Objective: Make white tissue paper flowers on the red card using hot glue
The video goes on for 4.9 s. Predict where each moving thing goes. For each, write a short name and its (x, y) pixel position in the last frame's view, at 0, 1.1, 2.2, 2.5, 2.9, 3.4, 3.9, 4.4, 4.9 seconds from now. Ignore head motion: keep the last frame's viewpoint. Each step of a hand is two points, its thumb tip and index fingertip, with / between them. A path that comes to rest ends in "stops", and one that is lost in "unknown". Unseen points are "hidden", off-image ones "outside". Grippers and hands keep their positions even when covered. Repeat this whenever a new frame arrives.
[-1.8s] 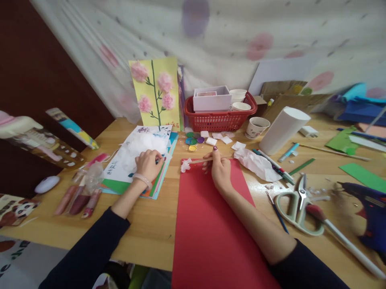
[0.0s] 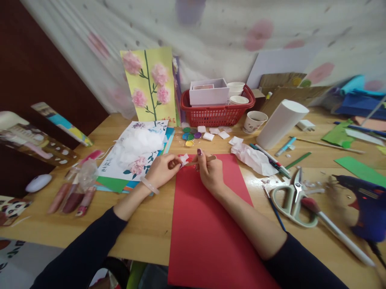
wooden stick: (201, 161) (201, 163) (206, 155) (206, 157) (214, 159) (229, 155) (215, 152) (212, 154) (210, 154)
white tissue square: hidden hidden (126, 162) (128, 161) (180, 187) (200, 157) (197, 159) (196, 160) hidden
left hand: (179, 164)/(181, 165) (184, 179)/(181, 157) (124, 159)/(126, 159) (124, 158)/(125, 157) (178, 181)/(179, 181) (197, 151)/(199, 153) (195, 153)/(196, 155) (194, 154)/(195, 156) (188, 182)/(184, 161)
right hand: (199, 151)/(192, 165) (197, 153)/(192, 165) (216, 141)/(206, 154) (222, 144)/(210, 155) (228, 148)/(219, 155) (238, 145)/(230, 153) (221, 142)/(212, 153) (212, 144)/(206, 155) (207, 147)/(203, 157)

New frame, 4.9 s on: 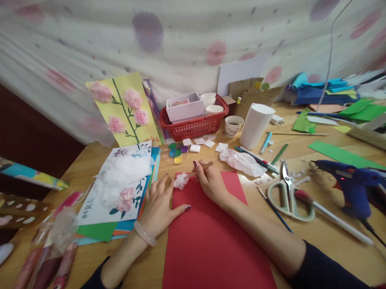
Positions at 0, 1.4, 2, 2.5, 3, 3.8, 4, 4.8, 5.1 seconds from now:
wooden stick: (200, 169) (202, 171) (206, 168) (207, 167) (208, 167) (209, 177) (202, 181) (199, 181) (196, 183)
white tissue square: hidden hidden (122, 169) (124, 166) (120, 164) (187, 204) (184, 196) hidden hidden
left hand: (185, 204)/(176, 180) (185, 204)/(175, 179) (114, 168)/(116, 164) (115, 163)/(116, 163) (111, 161)/(112, 162) (183, 200)/(187, 199) (181, 192)/(184, 188) (187, 201)/(178, 171) (187, 206)/(178, 172)
right hand: (195, 163)/(194, 174) (199, 161)/(196, 174) (209, 154)/(205, 165) (210, 153)/(206, 165) (209, 153)/(205, 165) (210, 158)/(207, 177) (199, 170)/(198, 187) (191, 176)/(190, 184) (188, 178)/(189, 188)

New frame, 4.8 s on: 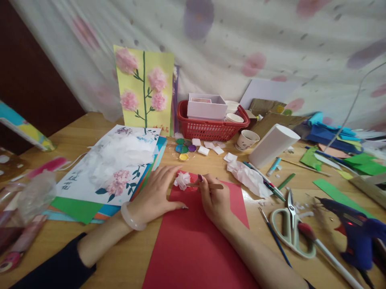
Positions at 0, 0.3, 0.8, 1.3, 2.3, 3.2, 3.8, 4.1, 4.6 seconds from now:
wooden stick: (207, 185) (203, 186) (213, 176) (214, 173) (213, 174) (212, 175) (213, 178) (215, 177) (210, 177)
white tissue square: hidden hidden hidden hidden hidden (161, 158) (163, 156) (163, 156) (174, 169)
left hand: (186, 202)/(185, 168) (184, 208)/(183, 168) (183, 207)/(182, 171) (146, 151)/(148, 145) (155, 150)/(156, 151) (155, 160)/(154, 162) (157, 155)/(155, 160) (154, 150)/(155, 154) (169, 167)/(168, 167)
right hand: (201, 177)/(194, 186) (197, 179)/(193, 189) (220, 162)/(210, 175) (220, 161)/(214, 172) (219, 161)/(212, 173) (218, 160)/(209, 174) (219, 162)/(210, 176) (221, 162)/(212, 176) (215, 163)/(203, 177)

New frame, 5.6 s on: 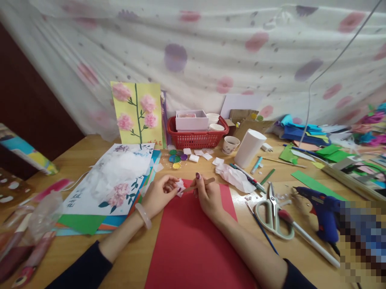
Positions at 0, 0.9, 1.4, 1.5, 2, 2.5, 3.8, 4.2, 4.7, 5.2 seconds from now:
wooden stick: (200, 185) (196, 187) (204, 179) (205, 180) (205, 178) (197, 183) (197, 186) (196, 189) (196, 186) (202, 179)
white tissue square: hidden hidden hidden hidden (147, 192) (147, 184) (180, 191) (180, 191) hidden hidden
left hand: (179, 187)/(179, 183) (179, 207)/(175, 175) (178, 206)/(175, 175) (171, 191)/(171, 172) (145, 184)/(145, 185) (146, 178)/(145, 180) (174, 199)/(171, 173) (175, 208)/(173, 173) (176, 209)/(173, 174) (148, 188)/(146, 188)
right hand: (197, 174)/(192, 190) (188, 182)/(184, 191) (208, 167)/(198, 181) (211, 165)/(200, 180) (209, 166)/(202, 177) (201, 168)/(194, 184) (195, 176)/(190, 190) (188, 181)/(187, 193) (193, 177)/(189, 191) (208, 166)/(200, 178)

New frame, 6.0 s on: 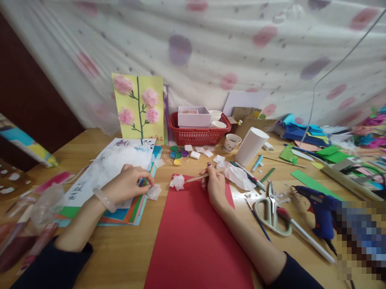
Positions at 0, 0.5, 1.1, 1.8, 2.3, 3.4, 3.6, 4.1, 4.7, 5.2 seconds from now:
wooden stick: (203, 176) (205, 177) (199, 190) (194, 191) (191, 194) (190, 190) (202, 187) (206, 182) stops
white tissue square: (154, 191) (171, 195) (180, 192) (178, 193) hidden hidden hidden hidden hidden hidden
white tissue square: hidden hidden hidden hidden hidden hidden hidden (154, 190) (159, 184) (163, 194)
left hand: (150, 184)/(153, 187) (169, 192)/(170, 194) (176, 189)/(178, 190) (178, 205)/(178, 174) (179, 207)/(178, 175) (178, 206)/(178, 175) (177, 207)/(178, 175) (152, 180)/(151, 182) (158, 183)/(152, 182) (161, 194)/(160, 193)
right hand: (209, 162)/(202, 175) (214, 165)/(206, 173) (194, 179)/(189, 191) (189, 186)/(187, 194) (182, 189)/(184, 193) (183, 187)/(183, 193) (198, 177)/(191, 188) (216, 169)/(205, 180) (216, 170)/(205, 180) (218, 172)/(208, 182)

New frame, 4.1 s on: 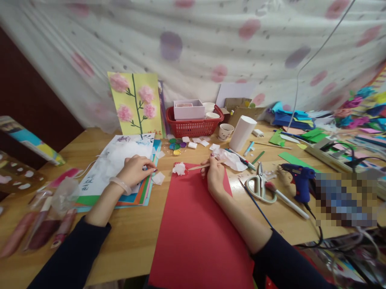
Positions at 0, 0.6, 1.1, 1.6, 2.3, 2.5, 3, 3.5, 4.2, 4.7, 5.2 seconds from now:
wooden stick: (203, 166) (205, 166) (205, 168) (193, 176) (186, 176) (184, 177) (186, 173) (201, 165) (206, 159) (204, 170) (201, 169)
white tissue square: (158, 177) (162, 170) (166, 179) (177, 176) (174, 174) hidden hidden hidden hidden hidden hidden
white tissue square: hidden hidden hidden hidden hidden hidden hidden hidden (176, 185) (185, 173) (188, 173)
left hand: (155, 169)/(154, 171) (161, 169)/(156, 170) (165, 178)/(164, 178) (175, 173)/(178, 175) (178, 186)/(181, 157) (179, 187)/(182, 156) (180, 188)/(181, 157) (157, 164)/(161, 160) (175, 182)/(172, 179) (184, 169)/(182, 169) (179, 190)/(176, 162)
right hand: (211, 154)/(203, 164) (211, 155)/(203, 164) (213, 157)/(205, 166) (188, 169)/(187, 179) (182, 173)/(184, 181) (178, 176)/(182, 182) (185, 170)/(185, 178) (209, 153)/(201, 164) (213, 146)/(207, 160) (201, 161)/(196, 175) (196, 163)/(193, 173)

